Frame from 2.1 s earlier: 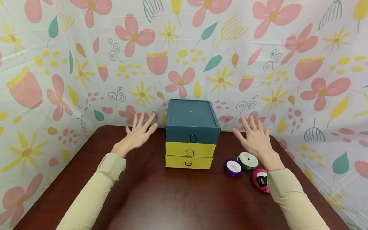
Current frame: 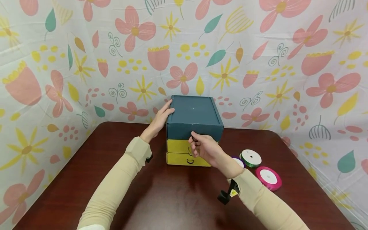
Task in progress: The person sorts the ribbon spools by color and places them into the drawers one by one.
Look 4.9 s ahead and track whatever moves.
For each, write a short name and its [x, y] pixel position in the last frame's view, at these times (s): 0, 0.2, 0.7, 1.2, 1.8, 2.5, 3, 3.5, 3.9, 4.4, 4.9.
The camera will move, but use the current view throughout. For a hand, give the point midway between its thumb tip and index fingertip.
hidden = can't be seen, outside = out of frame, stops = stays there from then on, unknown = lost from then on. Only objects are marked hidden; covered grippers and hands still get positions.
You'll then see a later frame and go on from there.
teal drawer: [194, 132] [195, 133] [196, 138] [197, 143] [197, 149] [197, 153] stops
green ribbon spool: [251, 158] [251, 158] [251, 158] [251, 158] [251, 158] [251, 158] [251, 158] [251, 158] [251, 158] [249, 157] [247, 148]
right hand: [196, 138] [196, 140] [197, 148] [199, 157] [199, 167] [201, 180] [241, 166] [253, 132] [248, 148] [249, 151] [249, 143]

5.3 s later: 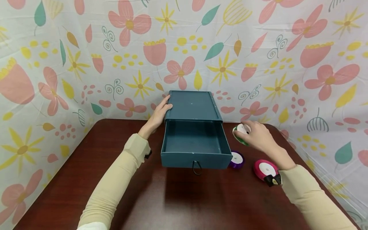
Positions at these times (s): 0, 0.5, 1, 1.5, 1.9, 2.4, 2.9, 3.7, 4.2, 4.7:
teal drawer: [195, 149] [195, 149] [195, 149] [195, 149] [195, 149] [195, 149] [195, 149] [195, 150] [195, 148] [196, 141]
green ribbon spool: [243, 134] [235, 123] [205, 129] [193, 137] stops
right hand: [244, 127] [235, 116] [204, 126] [192, 136] [192, 137] [196, 136] [197, 196] [198, 172] [197, 168] [199, 157]

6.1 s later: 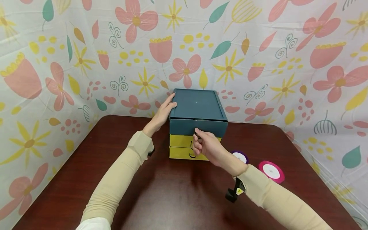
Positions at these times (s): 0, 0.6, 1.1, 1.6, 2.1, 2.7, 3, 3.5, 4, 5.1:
yellow drawer: [192, 142] [192, 142] [192, 142] [195, 141] [196, 145] [196, 149] [196, 152] [196, 157] [196, 160] [196, 161]
right hand: [201, 136] [196, 149] [193, 151] [197, 147] [198, 152] [198, 162] [199, 167] [199, 176] [198, 183] [239, 150]

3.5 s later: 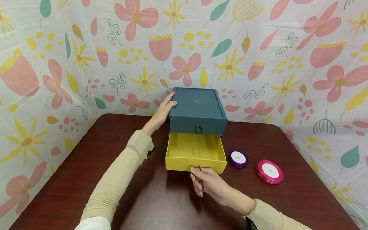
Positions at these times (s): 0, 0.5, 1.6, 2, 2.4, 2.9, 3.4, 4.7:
purple ribbon spool: [238, 159] [238, 159] [238, 159] [238, 159] [238, 159] [237, 158] [235, 158] [233, 147]
right hand: [198, 175] [197, 183] [239, 150] [240, 137] [234, 147] [234, 154] [233, 157] [231, 146]

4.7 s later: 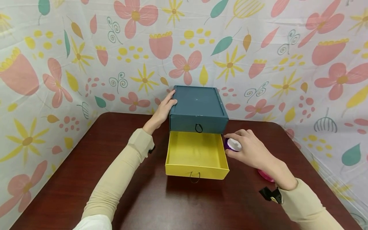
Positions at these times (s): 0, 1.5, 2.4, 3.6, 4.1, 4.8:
purple ribbon spool: [233, 146] [197, 148] [195, 145] [199, 140] stops
right hand: [232, 144] [196, 147] [196, 143] [191, 183] [196, 180] [199, 172]

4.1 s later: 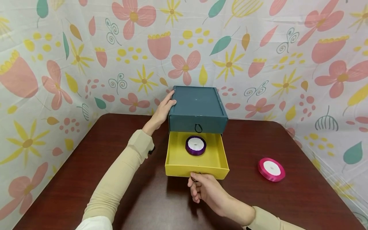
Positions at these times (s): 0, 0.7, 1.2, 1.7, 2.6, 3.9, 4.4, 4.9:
yellow drawer: [197, 159] [197, 154] [197, 150] [196, 146] [196, 141] stops
right hand: [196, 180] [198, 172] [198, 163] [197, 156] [197, 147] [193, 154] [194, 156] [194, 163]

